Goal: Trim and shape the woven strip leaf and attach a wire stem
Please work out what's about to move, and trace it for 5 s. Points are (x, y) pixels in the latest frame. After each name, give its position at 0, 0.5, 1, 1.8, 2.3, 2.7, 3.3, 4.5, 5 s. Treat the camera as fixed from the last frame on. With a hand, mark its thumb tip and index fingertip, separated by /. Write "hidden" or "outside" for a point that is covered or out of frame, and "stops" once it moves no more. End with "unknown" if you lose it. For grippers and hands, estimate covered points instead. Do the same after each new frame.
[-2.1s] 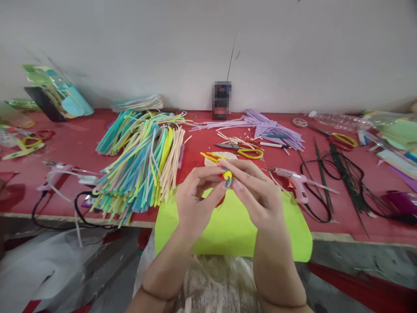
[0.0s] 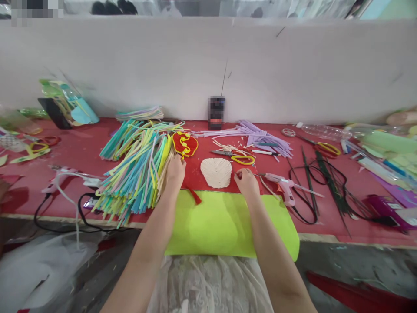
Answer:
red and yellow pipe-cleaner ornament with tassel: (184, 147) (194, 144) (182, 148) stops
cream woven strip leaf: (216, 172) (216, 172) (216, 172) (216, 172) (217, 171) (211, 163) (204, 160) (196, 156) (196, 156)
left hand: (183, 161)/(183, 159) (186, 158)/(187, 155) (177, 160)/(176, 156) (203, 167)/(199, 160) (209, 167)/(203, 156) (201, 161)/(200, 156) (196, 159)/(200, 155) (195, 158)/(193, 151) (196, 158)/(195, 152)
right hand: (237, 175)/(237, 176) (238, 174)/(237, 174) (240, 170)/(240, 171) (230, 169)/(230, 170) (230, 170)/(230, 171) (232, 170)/(234, 165) (230, 170)/(229, 161) (213, 193)/(210, 196) (213, 195)/(211, 199)

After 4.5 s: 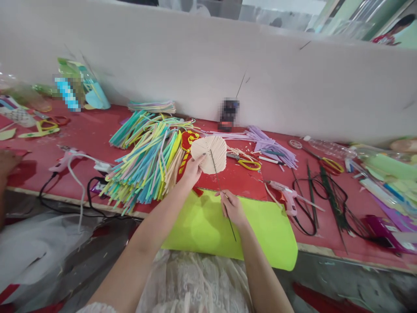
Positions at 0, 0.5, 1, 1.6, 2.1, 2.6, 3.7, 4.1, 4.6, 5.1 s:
cream woven strip leaf: (209, 154) (209, 154) (209, 154) (224, 150) (222, 157) (226, 161) (217, 156) (218, 155) (217, 155) (218, 151)
thin dark green wire stem: (224, 197) (223, 196) (223, 195) (231, 194) (229, 197) (231, 203) (227, 192) (225, 192) (223, 191) (222, 189)
left hand: (205, 156)/(204, 149) (206, 156)/(205, 150) (211, 159)/(207, 151) (226, 152)/(222, 146) (223, 158)/(222, 155) (227, 162)/(225, 159) (220, 159)/(219, 153) (220, 158)/(219, 152) (219, 158)/(218, 153) (221, 157)/(218, 149)
right hand: (221, 193)/(216, 196) (220, 194)/(216, 198) (220, 194)/(216, 198) (239, 174)/(233, 179) (229, 169)/(226, 176) (227, 171)/(227, 178) (225, 177)/(223, 180) (224, 178)/(223, 181) stops

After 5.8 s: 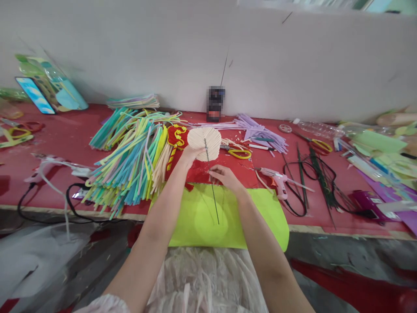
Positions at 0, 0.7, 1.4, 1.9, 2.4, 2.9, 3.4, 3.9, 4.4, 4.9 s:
cream woven strip leaf: (205, 143) (207, 162) stops
thin dark green wire stem: (212, 181) (220, 186) (210, 185) (208, 186) (203, 191) (202, 193) stops
left hand: (206, 150)/(204, 141) (205, 164)/(199, 156) (217, 175)/(216, 178) (218, 173)/(217, 174) (217, 177)/(215, 178) (219, 182)/(216, 182) stops
right hand: (208, 172)/(209, 174) (224, 162)/(224, 163) (221, 163)/(221, 163) (218, 166)/(219, 166) (238, 155)/(236, 147) (247, 155)/(246, 147) (246, 155)/(248, 147) (245, 155)/(246, 149) (258, 154)/(249, 148) (255, 154)/(248, 147)

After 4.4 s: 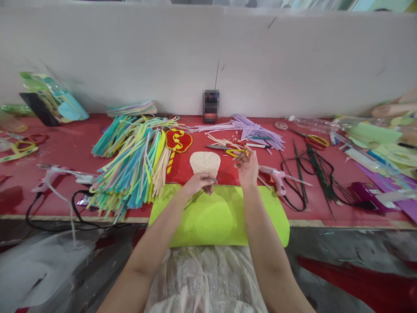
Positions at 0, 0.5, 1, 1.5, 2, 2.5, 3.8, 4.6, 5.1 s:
thin dark green wire stem: (201, 194) (201, 194) (199, 186) (196, 171) stops
left hand: (216, 182)/(215, 183) (216, 183)/(215, 183) (213, 178)/(215, 177) (199, 170)/(201, 167) stops
right hand: (254, 152)/(245, 148) (251, 152)/(243, 146) (242, 154)/(250, 145) (238, 153)/(235, 151) (233, 146)/(235, 148) (235, 140)/(234, 138) (280, 165)/(278, 160) (285, 175)/(281, 173) unknown

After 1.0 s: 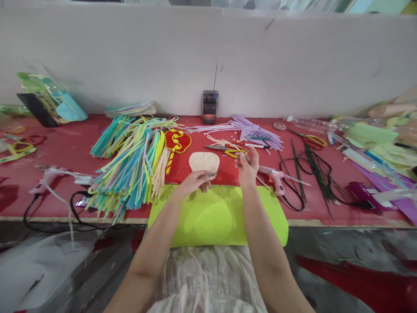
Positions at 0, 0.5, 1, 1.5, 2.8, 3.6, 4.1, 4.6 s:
thin dark green wire stem: (199, 186) (196, 171) stops
left hand: (212, 178)/(215, 178) (199, 170)/(201, 167) stops
right hand: (241, 155)/(249, 146) (237, 153)/(234, 151) (232, 146)/(234, 148) (234, 140)/(233, 139) (279, 165)/(277, 161) (284, 175)/(280, 173) unknown

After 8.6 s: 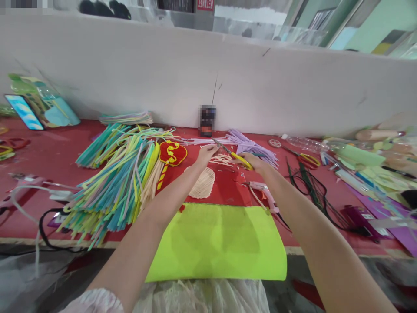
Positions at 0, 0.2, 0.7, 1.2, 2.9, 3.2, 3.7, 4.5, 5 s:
yellow-handled scissors: (235, 156) (233, 155) (231, 154) (231, 155) (250, 148) (260, 143) (263, 141) (239, 152) (238, 153)
left hand: (219, 147)/(221, 149) (225, 152)/(225, 154) (230, 157)/(231, 156) (229, 158)/(230, 158) (207, 155)/(209, 155) (206, 149)/(208, 150) unknown
right hand: (232, 154)/(234, 158) (230, 158)/(233, 160) (228, 161)/(231, 162) (229, 165)/(233, 163) (250, 151)/(249, 153) (256, 148)/(255, 150) (260, 146)/(264, 145) (240, 156)/(242, 155) (237, 157)/(238, 156)

